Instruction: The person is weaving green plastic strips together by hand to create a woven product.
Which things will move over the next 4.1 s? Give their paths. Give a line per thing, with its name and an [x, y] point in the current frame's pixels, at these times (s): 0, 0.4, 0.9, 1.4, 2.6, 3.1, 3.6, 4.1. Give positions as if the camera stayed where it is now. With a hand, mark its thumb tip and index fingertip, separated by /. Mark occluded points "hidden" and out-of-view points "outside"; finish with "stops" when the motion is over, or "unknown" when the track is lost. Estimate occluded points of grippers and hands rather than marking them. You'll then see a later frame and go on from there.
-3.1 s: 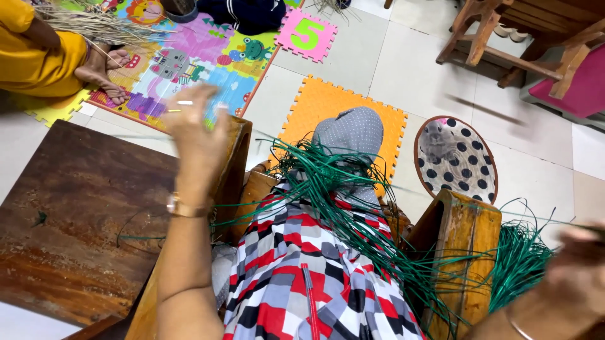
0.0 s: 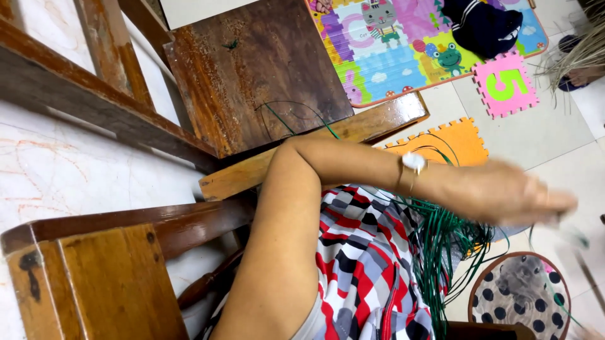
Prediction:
green woven piece with loose ends: [449, 225] [449, 225] [449, 225] [449, 225] [457, 201] [455, 205] [455, 205] [458, 215]
single green plastic strip: [569, 234] [562, 284] [539, 259] [539, 198] hidden hidden hidden hidden
left hand: [549, 212]/[552, 202] [544, 275]/[538, 264] [526, 211]/[548, 219] [452, 46]/[458, 41] [466, 207]/[464, 205] [463, 204]/[462, 205] stops
right hand: [542, 283]/[545, 279] [530, 268]/[538, 278] [557, 290]/[558, 294] outside [482, 210]/[484, 213] [474, 216]/[485, 214] [471, 217]/[489, 206] [543, 229]/[586, 197]

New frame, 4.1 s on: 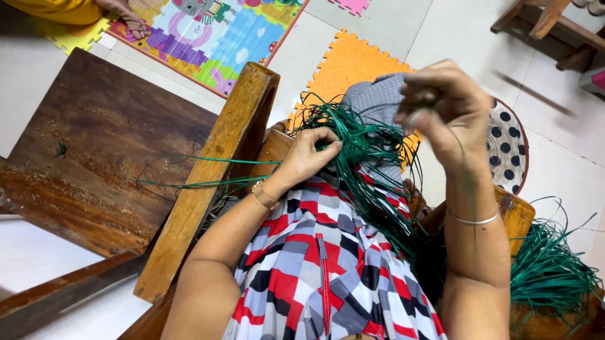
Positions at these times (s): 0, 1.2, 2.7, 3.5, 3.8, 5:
green woven piece with loose ends: [352, 146] [341, 139] [343, 138] [353, 139] [355, 138] [360, 145]
left hand: [338, 145]/[341, 144] [340, 143]/[342, 144] [342, 147]/[344, 145] [356, 140]/[354, 140] [354, 135]/[352, 136] [358, 137]/[347, 143]
right hand: [377, 139]/[388, 87] [351, 146]/[346, 147] [350, 138]/[348, 135] [345, 157]/[357, 136] [367, 167]/[363, 166] [346, 191]/[360, 183]

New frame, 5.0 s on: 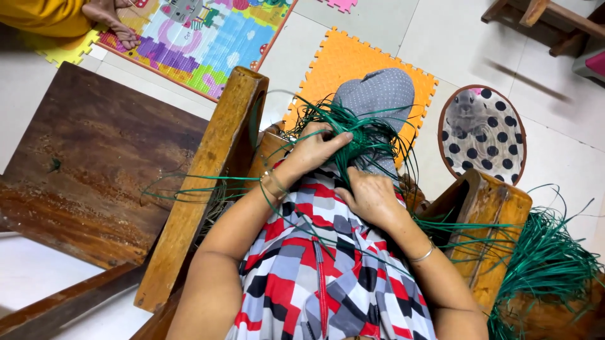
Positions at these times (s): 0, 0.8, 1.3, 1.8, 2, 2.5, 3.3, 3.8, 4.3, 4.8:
bundle of green plastic strips: [546, 260] [546, 260] [550, 272] outside outside [525, 224] [516, 225] [519, 225] stops
left hand: [348, 136]/[338, 142] [212, 24]/[177, 19] [258, 35]/[254, 19] [324, 68]/[326, 50] [360, 98]/[371, 90] [465, 157]/[475, 154] [515, 166]/[530, 163] [512, 177]/[525, 173] [509, 181]/[523, 173] [507, 180]/[518, 173]
right hand: [339, 191]/[353, 181] [528, 185]/[532, 169] [531, 239]/[581, 272] [597, 269]/outside [598, 260]/outside [499, 235]/[509, 228] [491, 232]/[498, 225] [498, 231]/[499, 222] stops

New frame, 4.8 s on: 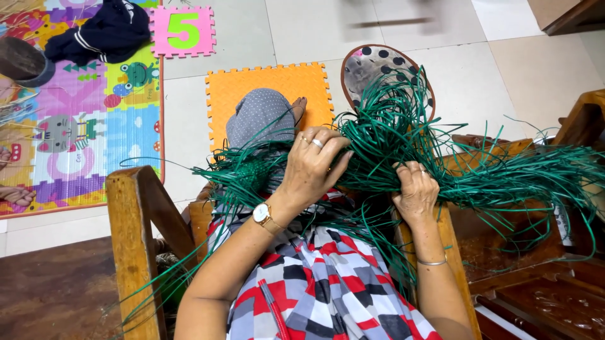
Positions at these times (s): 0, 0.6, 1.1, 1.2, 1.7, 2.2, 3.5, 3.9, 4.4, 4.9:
bundle of green plastic strips: [414, 161] [415, 160] [413, 160] [413, 160] [413, 162] [412, 162] [412, 162] [411, 161] [412, 162] [502, 182]
left hand: [350, 151]/[351, 142] [359, 147]/[356, 145] [349, 152]/[350, 142] [347, 149]/[350, 134] [346, 150]/[351, 143] [349, 157]/[353, 154] [349, 151]/[349, 147] [346, 153]/[349, 152] [335, 146]/[336, 147] [45, 129]/[47, 133]
right hand: [400, 176]/[396, 170] [397, 178]/[394, 170] [398, 176]/[394, 171] [398, 178]/[394, 171] [397, 178]/[393, 171] [399, 178]/[395, 170] [394, 174]/[393, 170] [394, 174]/[392, 169] [397, 176]/[396, 168] [478, 197]/[500, 178]

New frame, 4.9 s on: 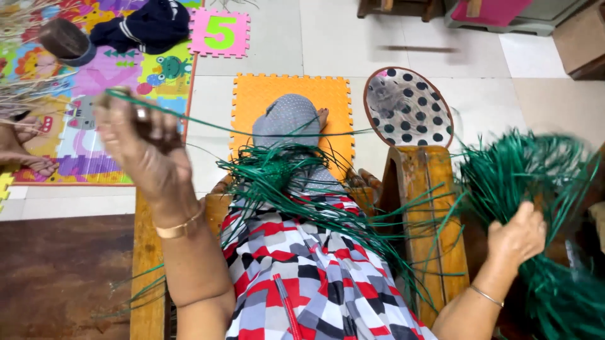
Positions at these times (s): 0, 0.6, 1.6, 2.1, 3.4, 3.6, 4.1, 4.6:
bundle of green plastic strips: [525, 212] [377, 291] stops
single green plastic strip: [213, 126] [268, 109] [268, 139] [252, 110] [259, 157] [253, 162] [238, 161] [208, 160]
left hand: [125, 100]/[125, 104] [299, 170]/[293, 176] [250, 137]/[250, 138] [162, 115]/[168, 119] [230, 159]/[232, 147] [248, 174]/[251, 178] [194, 195]/[206, 208] [32, 245]/[45, 260]
right hand: [495, 226]/[520, 210] [376, 195]/[377, 168] [287, 141]/[285, 149] [340, 115]/[345, 118] [282, 146]/[278, 152] [266, 157]/[260, 162] [268, 136]/[270, 140] [313, 122]/[314, 126]

